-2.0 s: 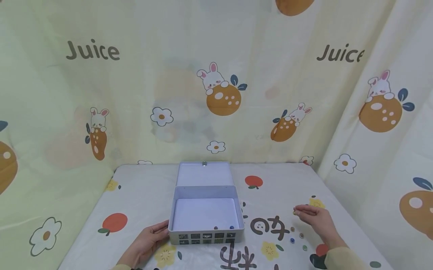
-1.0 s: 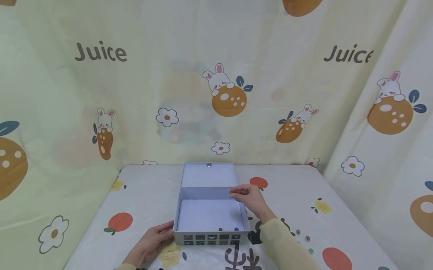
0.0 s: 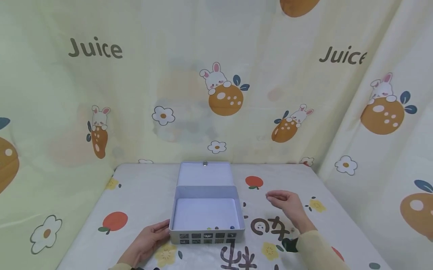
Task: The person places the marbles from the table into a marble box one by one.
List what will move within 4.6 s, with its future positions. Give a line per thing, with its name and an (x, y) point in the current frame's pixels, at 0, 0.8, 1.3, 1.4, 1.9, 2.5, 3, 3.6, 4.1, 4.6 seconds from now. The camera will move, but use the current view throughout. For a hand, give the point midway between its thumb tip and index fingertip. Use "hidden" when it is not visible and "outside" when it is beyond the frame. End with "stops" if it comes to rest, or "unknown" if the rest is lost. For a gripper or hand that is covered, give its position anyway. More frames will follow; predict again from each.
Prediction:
dark red glass marble: (302, 236) (302, 236) (301, 237) (302, 237) (304, 222) (246, 199) (223, 196) (222, 217) stops
right hand: (273, 194) (308, 225) (305, 232) (305, 231) (306, 218) (252, 194) (230, 193) (231, 193) (244, 193) (294, 206)

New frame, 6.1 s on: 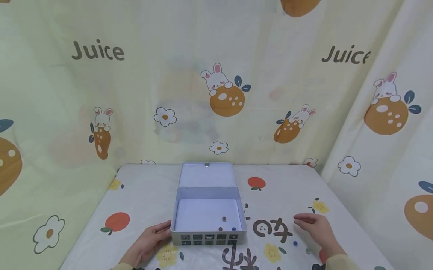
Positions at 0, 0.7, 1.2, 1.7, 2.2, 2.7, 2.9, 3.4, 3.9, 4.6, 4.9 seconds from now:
brown glass marble: (295, 222) (249, 200) (218, 200) (210, 226) (210, 226) hidden hidden hidden hidden hidden hidden
pale green glass marble: (308, 251) (308, 251) (308, 251) (308, 251) (308, 251) (308, 251) (308, 251) (308, 251) (307, 251) (307, 233) (292, 217)
right hand: (298, 217) (255, 195) (224, 195) (224, 194) (236, 194) (285, 201) (302, 207) (314, 239) (310, 245) (311, 227) (294, 211)

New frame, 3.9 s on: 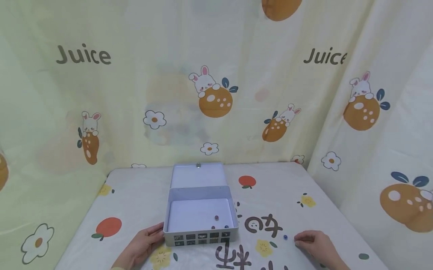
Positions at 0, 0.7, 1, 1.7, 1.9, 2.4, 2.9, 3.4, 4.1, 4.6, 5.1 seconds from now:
pale green glass marble: (296, 242) (296, 225) (281, 211) (212, 196) (208, 197) (193, 225) (193, 225) hidden hidden hidden hidden
blue glass marble: (286, 237) (286, 237) (286, 237) (286, 237) (286, 237) (286, 237) (286, 237) (286, 237) (285, 236) (285, 234) (279, 218)
right hand: (299, 237) (299, 220) (284, 206) (217, 193) (214, 194) (212, 193) (247, 192) (283, 204) (288, 232) (289, 228) (283, 213)

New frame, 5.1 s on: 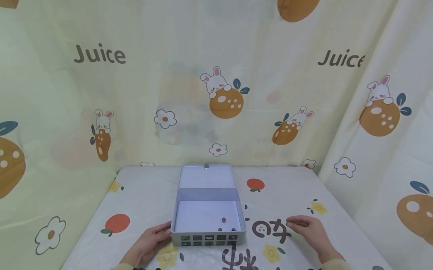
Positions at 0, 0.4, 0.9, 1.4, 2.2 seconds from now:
blue glass marble: (288, 224) (255, 206) (221, 198) (216, 199) (205, 227)
right hand: (291, 219) (260, 202) (227, 194) (221, 195) (223, 195)

